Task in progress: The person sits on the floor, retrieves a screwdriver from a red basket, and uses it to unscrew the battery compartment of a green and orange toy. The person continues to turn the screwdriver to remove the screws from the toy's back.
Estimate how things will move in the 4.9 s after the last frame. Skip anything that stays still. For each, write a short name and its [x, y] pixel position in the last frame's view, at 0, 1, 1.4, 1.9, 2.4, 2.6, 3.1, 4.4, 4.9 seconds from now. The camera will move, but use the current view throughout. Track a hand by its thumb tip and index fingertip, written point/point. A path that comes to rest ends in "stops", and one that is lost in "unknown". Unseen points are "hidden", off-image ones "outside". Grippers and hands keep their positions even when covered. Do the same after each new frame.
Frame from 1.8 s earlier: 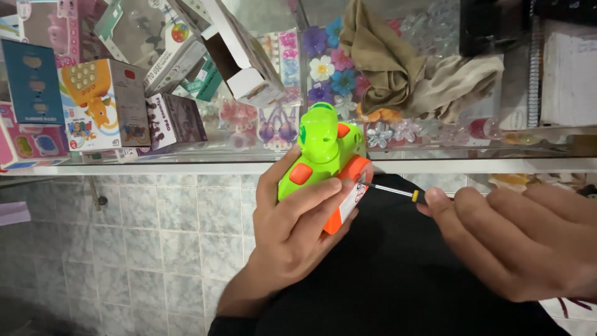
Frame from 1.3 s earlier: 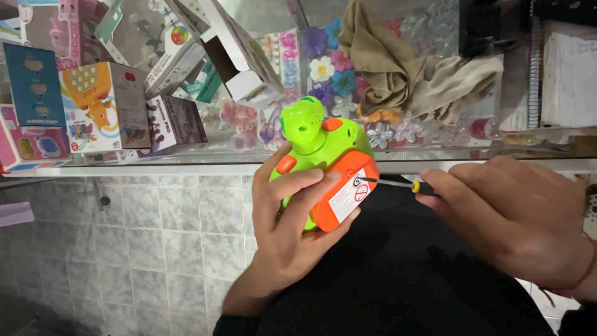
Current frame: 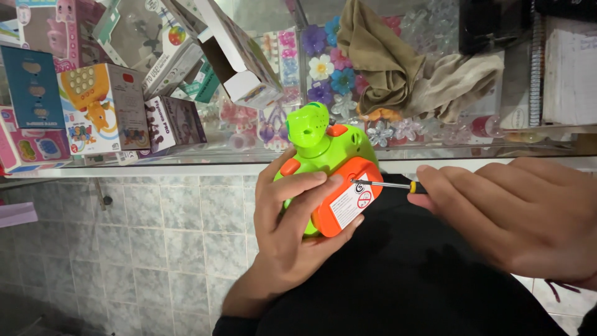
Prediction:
black and yellow screwdriver: [413, 188] [422, 188] [420, 185] [419, 185] [414, 192] [413, 191] [442, 185] [412, 187] [412, 186]
left hand: [357, 215]/[337, 179] [360, 210]/[342, 181] [360, 208]/[342, 181] [357, 207]/[349, 181] [355, 209]/[343, 184] [355, 210]/[344, 184] [358, 214]/[333, 184] [358, 209]/[338, 181] [357, 207]/[337, 179]
right hand: [433, 211]/[427, 173] [433, 205]/[438, 180] [435, 198]/[440, 178] [431, 201]/[441, 182] [426, 218]/[426, 178] [437, 206]/[423, 181] [443, 196]/[442, 169] [418, 192]/[417, 178] [418, 191]/[419, 177]

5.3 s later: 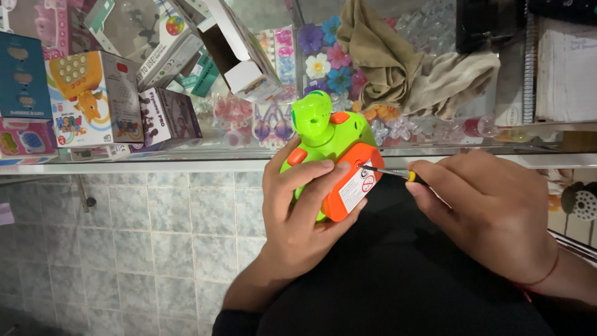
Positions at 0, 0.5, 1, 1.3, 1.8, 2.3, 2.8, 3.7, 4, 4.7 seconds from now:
black and yellow screwdriver: [411, 176] [412, 180] [434, 179] [410, 185] [412, 178] [412, 180] [411, 181] [407, 180] [406, 178] [418, 177]
left hand: [359, 194]/[344, 165] [360, 205]/[340, 171] [358, 202]/[337, 174] [358, 201]/[337, 173] [357, 202]/[338, 174] [356, 205]/[338, 172] [356, 210]/[338, 177] [355, 211]/[340, 176] [354, 211]/[340, 176] [360, 211]/[341, 174]
right hand: [417, 182]/[419, 167] [425, 189]/[422, 171] [438, 199]/[426, 169] [423, 199]/[402, 172] [420, 188]/[407, 157] [426, 205]/[417, 170] [418, 194]/[421, 166] [432, 169]/[411, 156] [436, 171]/[407, 157] [438, 185]/[427, 166]

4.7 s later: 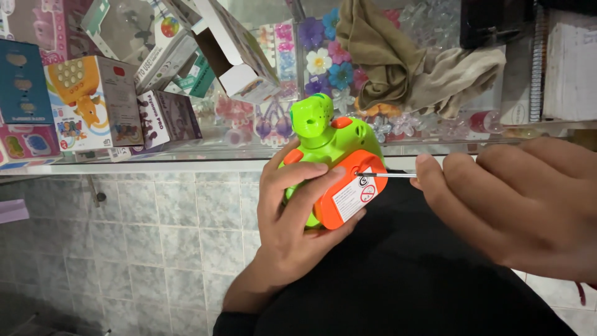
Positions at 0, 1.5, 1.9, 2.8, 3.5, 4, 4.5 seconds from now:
black and yellow screwdriver: [419, 176] [414, 186] [412, 196] [426, 189] [424, 191] [427, 188] [421, 187]
left hand: [360, 210]/[340, 173] [358, 203]/[344, 173] [357, 217]/[338, 178] [359, 204]/[351, 178] stops
right hand: [440, 184]/[428, 165] [432, 205]/[421, 181] [452, 237]/[419, 191] [442, 216]/[433, 175] [446, 230]/[432, 179] [443, 213]/[439, 178] [453, 219]/[433, 177]

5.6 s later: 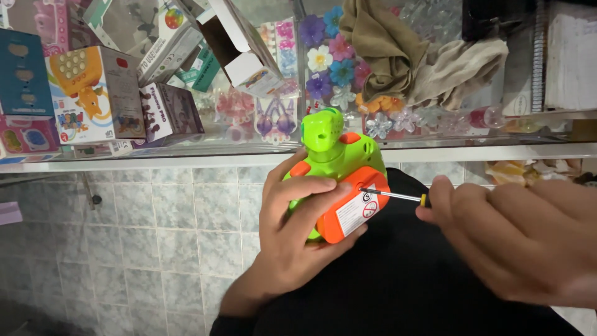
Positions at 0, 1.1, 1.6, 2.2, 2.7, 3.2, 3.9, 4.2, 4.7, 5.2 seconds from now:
black and yellow screwdriver: [424, 200] [424, 192] [426, 190] [426, 190] [427, 189] [426, 186] [423, 188] [420, 190] [416, 192] [424, 188]
right hand: [429, 202]/[439, 184] [445, 215]/[440, 182] [451, 218]/[441, 179] [437, 214]/[434, 166] [431, 210]/[440, 181] [431, 207]/[440, 179] [431, 210]/[435, 177] [435, 199]/[433, 175] [445, 188]/[428, 184] [440, 211]/[434, 181]

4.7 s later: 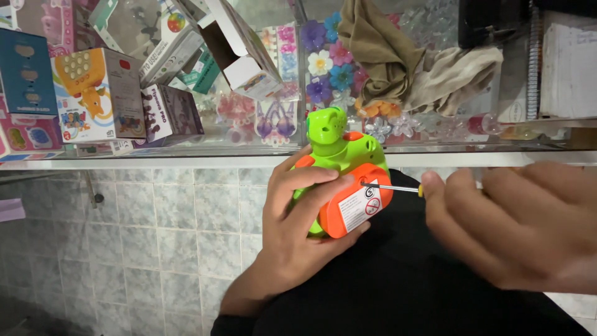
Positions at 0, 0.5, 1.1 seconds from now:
right hand: [450, 187]/[434, 182] [445, 210]/[440, 180] [441, 213]/[435, 180]

